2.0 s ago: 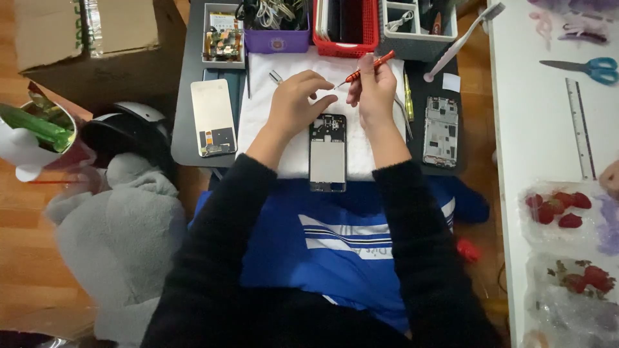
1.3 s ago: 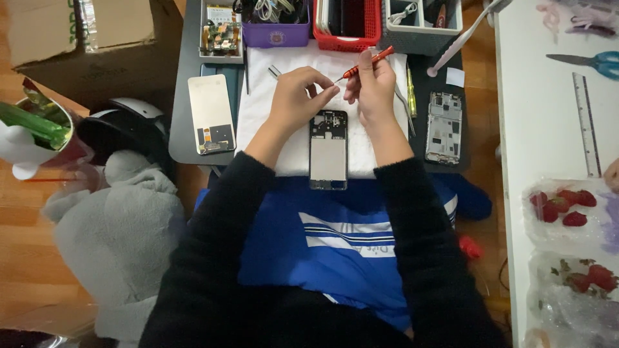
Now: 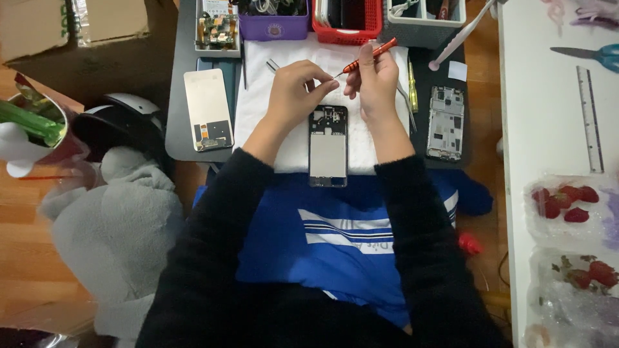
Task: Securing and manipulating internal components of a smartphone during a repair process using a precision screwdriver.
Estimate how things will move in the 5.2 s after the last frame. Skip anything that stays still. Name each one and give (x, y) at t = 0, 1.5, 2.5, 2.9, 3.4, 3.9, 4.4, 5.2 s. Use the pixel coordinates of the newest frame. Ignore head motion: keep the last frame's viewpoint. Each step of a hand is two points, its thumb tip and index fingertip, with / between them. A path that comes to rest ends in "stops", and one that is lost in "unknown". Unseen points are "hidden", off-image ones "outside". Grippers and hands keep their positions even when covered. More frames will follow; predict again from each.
red precision screwdriver: (368, 58) (360, 84) (352, 86) (352, 85) (346, 84) (336, 82) (339, 90) (339, 88)
left hand: (339, 83)/(332, 85) (328, 95)/(322, 91) stops
right hand: (368, 43)/(359, 61) (350, 79)/(351, 87) (342, 85)/(345, 90) (342, 85)/(346, 89) (332, 85)/(336, 87) (340, 86)/(337, 63) (343, 83)/(342, 48) (342, 85)/(337, 54)

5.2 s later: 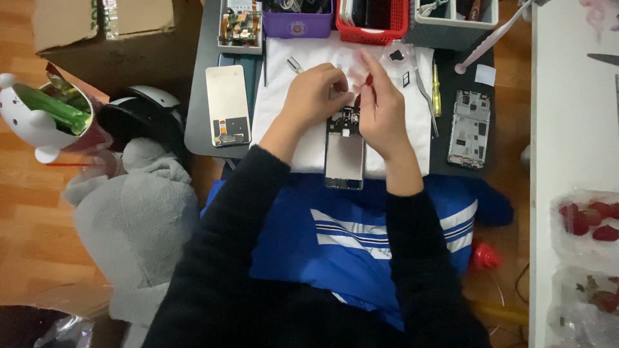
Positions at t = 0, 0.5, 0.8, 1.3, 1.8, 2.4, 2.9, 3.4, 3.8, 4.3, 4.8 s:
red precision screwdriver: (364, 90) (371, 86) (360, 100) (373, 93) (381, 99) (380, 111) (372, 121) stops
black phone chassis with grey panel: (344, 148) (344, 148) (344, 148) (344, 148) (344, 148) (344, 148) (344, 148) (359, 162) (520, 201) (518, 167) (471, 144)
silver phone midframe: (469, 129) (469, 129) (469, 129) (469, 129) (469, 129) (469, 129) (469, 129) (469, 129) (469, 129) (439, 209) (346, 220)
left hand: (349, 96)/(340, 94) (349, 94)/(340, 93) (350, 97)/(342, 93) (349, 96)/(343, 90) (348, 97)/(343, 91) (348, 94)/(342, 90) (348, 93)/(344, 89) (347, 78)/(338, 84) (441, 173)/(454, 150) (432, 232)/(429, 227) (322, 249)/(331, 255)
right hand: (365, 86)/(362, 54) (360, 86)/(376, 55) (364, 95)/(361, 61) (366, 93)/(370, 70) (370, 96)/(381, 92) (378, 114)/(385, 120) (365, 176)/(372, 171) (386, 193)/(407, 195) (527, 252)/(548, 277) (531, 212)/(548, 228) (446, 177)/(447, 175)

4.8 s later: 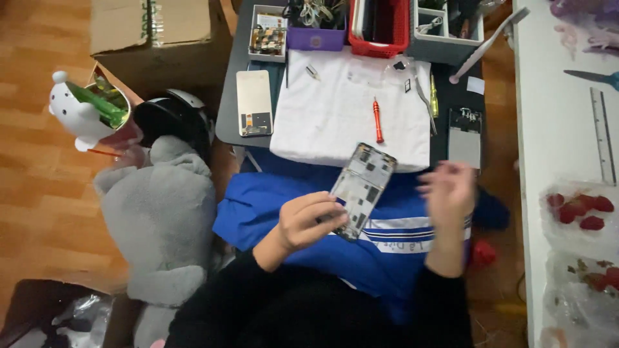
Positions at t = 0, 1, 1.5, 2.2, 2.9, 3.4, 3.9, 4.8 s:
silver phone midframe: (361, 189) (364, 187) (339, 150) (353, 156) (327, 144) (341, 129) stops
left hand: (340, 213)/(347, 220) (248, 118)/(245, 118) (296, 162)/(310, 149) (338, 186)/(344, 162) (306, 137)/(309, 145) (324, 110)/(321, 114) (323, 112)/(321, 113) (329, 143)/(324, 112)
right hand: (445, 165)/(446, 165) (373, 185)/(383, 166) (352, 142)/(363, 128) (363, 147)/(377, 121) (364, 132)/(364, 128) (387, 126)/(385, 121) (392, 124)/(388, 119) (396, 123)/(392, 115)

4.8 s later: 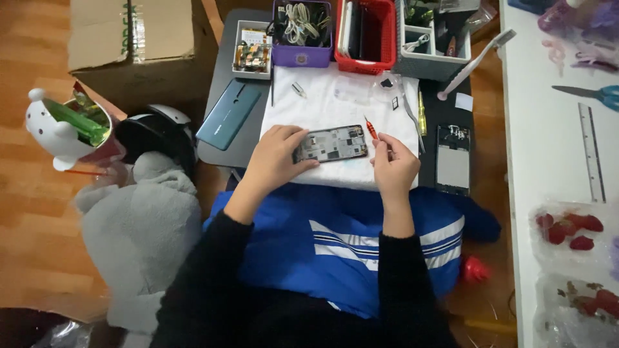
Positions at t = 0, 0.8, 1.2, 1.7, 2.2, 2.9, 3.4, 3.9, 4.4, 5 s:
left hand: (314, 163)/(308, 132) (242, 49)/(241, 47) (243, 53)/(242, 51) (247, 48)/(247, 42) (321, 141)/(325, 138) (326, 144)/(331, 139) (321, 147)/(327, 144) (283, 99)/(289, 88) (268, 58)/(258, 50) (256, 64)/(262, 56)

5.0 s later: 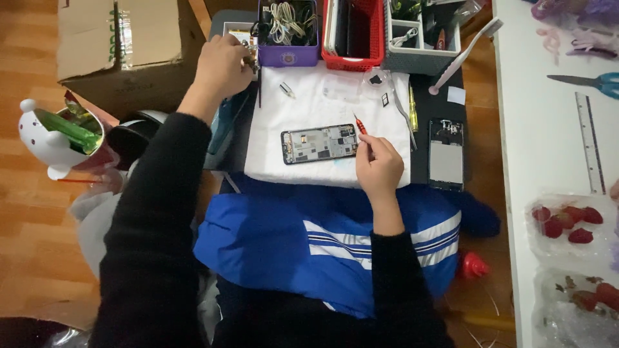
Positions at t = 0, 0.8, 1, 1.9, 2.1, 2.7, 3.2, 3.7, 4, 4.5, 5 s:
phone motherboard with copper shielding: (250, 60) (241, 44) (235, 61) (331, 150) (339, 138) (357, 135) (357, 139) (345, 134) (343, 139) stops
left hand: (242, 64)/(248, 56) (241, 50)/(241, 43) (246, 65)/(238, 56) (312, 154)/(314, 146) (313, 156)/(312, 147) (328, 169)/(308, 150) (334, 141)/(323, 116) (330, 124)/(325, 108) (317, 136)/(306, 112) (291, 145)/(297, 128) (292, 144)/(293, 131)
right hand: (364, 143)/(359, 137) (364, 142)/(360, 136) (366, 142)/(363, 136) (346, 152)/(342, 147) (354, 148)/(349, 144) (362, 147)/(362, 144) (345, 157)/(360, 160) (332, 153)/(359, 125) (332, 153)/(355, 131) (326, 153)/(352, 133) (328, 154)/(356, 136)

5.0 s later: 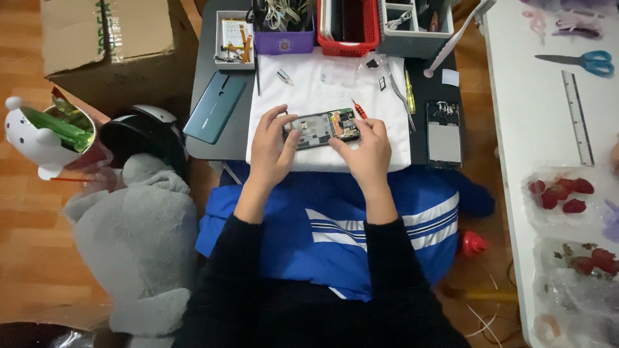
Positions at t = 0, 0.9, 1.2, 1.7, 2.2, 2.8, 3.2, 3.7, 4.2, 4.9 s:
left hand: (297, 129)/(296, 116) (296, 131)/(295, 118) (296, 131)/(295, 118) (297, 134)/(292, 123) (297, 141)/(280, 111) (287, 149)/(276, 118) (290, 148)/(275, 117) (293, 137)/(282, 129) (288, 138)/(289, 133) (291, 145)/(288, 134)
right hand: (330, 141)/(356, 122) (347, 136)/(354, 124) (348, 135)/(352, 124) (348, 134)/(347, 129) (350, 133)/(348, 131) (307, 139)/(301, 124) (290, 135)/(289, 131) (291, 138)/(292, 136) (296, 134)/(296, 133) (296, 144)/(295, 134)

